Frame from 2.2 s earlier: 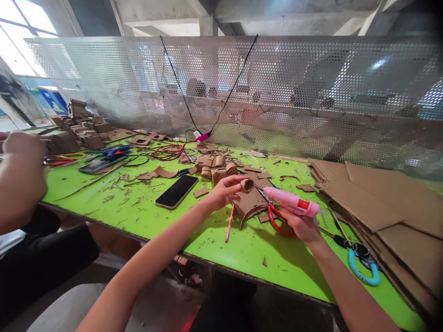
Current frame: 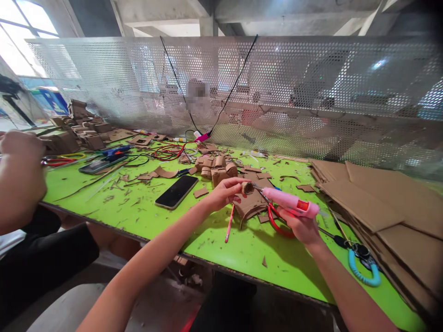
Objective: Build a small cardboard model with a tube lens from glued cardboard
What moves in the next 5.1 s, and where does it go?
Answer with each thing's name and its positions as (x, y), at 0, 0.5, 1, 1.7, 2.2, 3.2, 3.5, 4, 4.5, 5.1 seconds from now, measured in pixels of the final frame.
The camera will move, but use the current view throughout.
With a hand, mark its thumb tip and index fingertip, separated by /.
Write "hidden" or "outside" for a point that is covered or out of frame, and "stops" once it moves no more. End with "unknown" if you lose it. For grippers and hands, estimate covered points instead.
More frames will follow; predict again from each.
pink hot glue gun: (291, 201) (291, 201) (307, 187) (308, 197) (309, 204) stops
small cardboard lens tube: (247, 187) (247, 187) (246, 186) (233, 167) (242, 173) (263, 188) (259, 191) (264, 194) stops
cardboard camera model body: (224, 172) (224, 172) (224, 172) (222, 174) (220, 175) (287, 184) (284, 187) (282, 190) (285, 191) (280, 192)
left hand: (241, 188)/(249, 182) (241, 188)/(249, 181) (243, 188)/(249, 179) (232, 173)/(237, 166) (209, 173)/(210, 165) (263, 194)/(269, 186) (257, 197)/(264, 191) (260, 202)/(265, 199) stops
right hand: (279, 209)/(285, 217) (279, 209)/(283, 216) (295, 193)/(299, 189) (286, 191)/(287, 185) (233, 178)/(236, 161) (292, 186)/(292, 184) (286, 190)/(286, 187) (282, 192)/(281, 188) (278, 192)/(280, 189) (280, 192)/(277, 188)

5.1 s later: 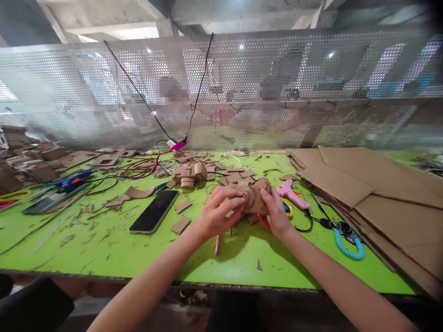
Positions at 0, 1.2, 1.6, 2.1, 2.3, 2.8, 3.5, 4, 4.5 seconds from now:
small cardboard lens tube: (246, 197) (242, 204) (237, 207) (237, 208) (237, 208) (233, 216) (235, 206) (231, 203) (241, 207)
cardboard camera model body: (253, 196) (248, 196) (244, 197) (244, 197) (244, 197) (243, 202) (243, 197) (241, 197) (247, 198)
left hand: (241, 206)/(246, 202) (244, 214)/(234, 172) (245, 215)/(233, 174) (245, 214)/(234, 177) (244, 217)/(234, 178) (244, 225)/(234, 186) (239, 216)/(233, 180) (238, 209)/(234, 180) (244, 214)/(238, 185)
right hand: (261, 189)/(259, 186) (262, 193)/(256, 182) (258, 199)/(253, 184) (256, 200)/(251, 183) (256, 200)/(252, 180) (247, 214)/(255, 183) (245, 205)/(249, 182) (243, 208)/(248, 188) (244, 217)/(253, 184)

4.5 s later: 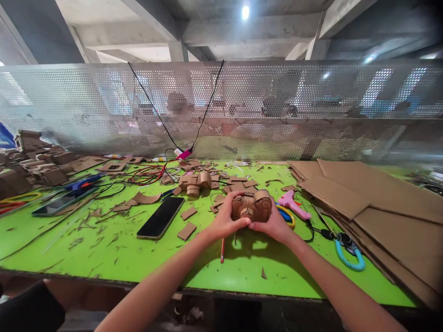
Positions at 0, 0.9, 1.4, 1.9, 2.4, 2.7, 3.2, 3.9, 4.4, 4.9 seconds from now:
small cardboard lens tube: (246, 214) (251, 216) (251, 211) (241, 204) (227, 198) (220, 196) (210, 191) stops
cardboard camera model body: (253, 207) (257, 206) (252, 208) (244, 200) (218, 187) stops
red and yellow scissors: (280, 215) (280, 215) (280, 215) (280, 215) (280, 215) (280, 215) (280, 215) (280, 215) (280, 215) (267, 216)
curved cardboard scrap: hidden hidden hidden hidden hidden hidden (244, 217) (236, 199) (225, 184) (260, 231)
left hand: (250, 221)/(244, 194) (253, 217)/(246, 195) (242, 205)/(245, 197) (243, 209)/(235, 189) (220, 197)/(210, 180) (219, 193)/(210, 177) (244, 220)/(245, 217) (235, 202)/(235, 201) (226, 190)/(224, 189) (223, 200)/(228, 196)
right hand: (249, 224)/(257, 193) (254, 218)/(270, 185) (262, 201)/(261, 188) (267, 197)/(263, 186) (259, 207)/(256, 202) (254, 215)/(252, 217) (255, 212)/(251, 212) (258, 209)/(256, 205) (256, 218)/(255, 209) (260, 212)/(261, 201)

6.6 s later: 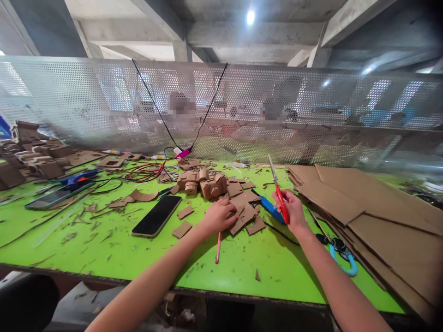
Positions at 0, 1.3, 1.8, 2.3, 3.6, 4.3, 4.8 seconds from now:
red and yellow scissors: hidden (276, 198) (270, 203) (260, 209) hidden (261, 214) (259, 213)
L-shaped cardboard sheet: (240, 212) (239, 182) (215, 164) (205, 158) (215, 162) stops
left hand: (238, 215)/(236, 214) (227, 197)/(227, 196) (217, 182)/(216, 182) (212, 179)/(206, 172) (217, 182)/(212, 173) (217, 181)/(212, 174) (214, 179)/(209, 173)

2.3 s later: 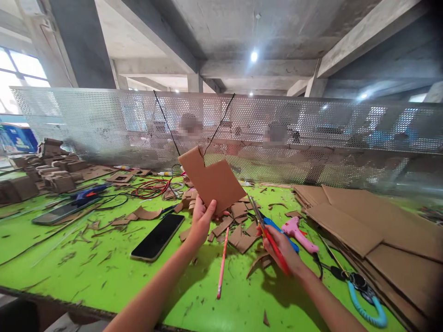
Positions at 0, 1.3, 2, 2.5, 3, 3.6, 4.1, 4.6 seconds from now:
L-shaped cardboard sheet: (215, 184) (223, 187) (222, 186) (219, 185) (220, 186) (220, 186) (221, 186) (226, 191)
left hand: (217, 200)/(211, 192) (223, 203)/(218, 193) (223, 203)/(218, 194) (220, 201)/(215, 193) (221, 202)/(216, 195) (222, 202)/(217, 193) (222, 203)/(216, 197) (229, 210)/(222, 205)

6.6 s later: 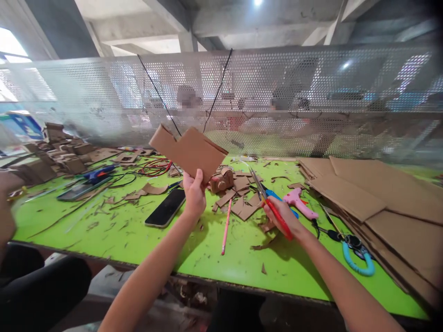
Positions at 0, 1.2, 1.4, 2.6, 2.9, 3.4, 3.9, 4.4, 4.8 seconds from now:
red and yellow scissors: hidden (275, 220) (275, 220) (275, 220) (275, 220) (273, 218) (272, 216) (272, 214) (279, 205)
L-shaped cardboard sheet: (192, 152) (239, 179) (237, 176) (255, 190) (259, 193) (263, 201) (263, 200) (238, 173) (226, 172)
left hand: (206, 169)/(199, 167) (241, 197)/(240, 193) (238, 195)/(238, 189) (250, 206)/(251, 199) (251, 209)/(253, 200) (253, 215)/(256, 207) (253, 213)/(255, 207) (240, 193)/(234, 179) (204, 164)/(202, 170)

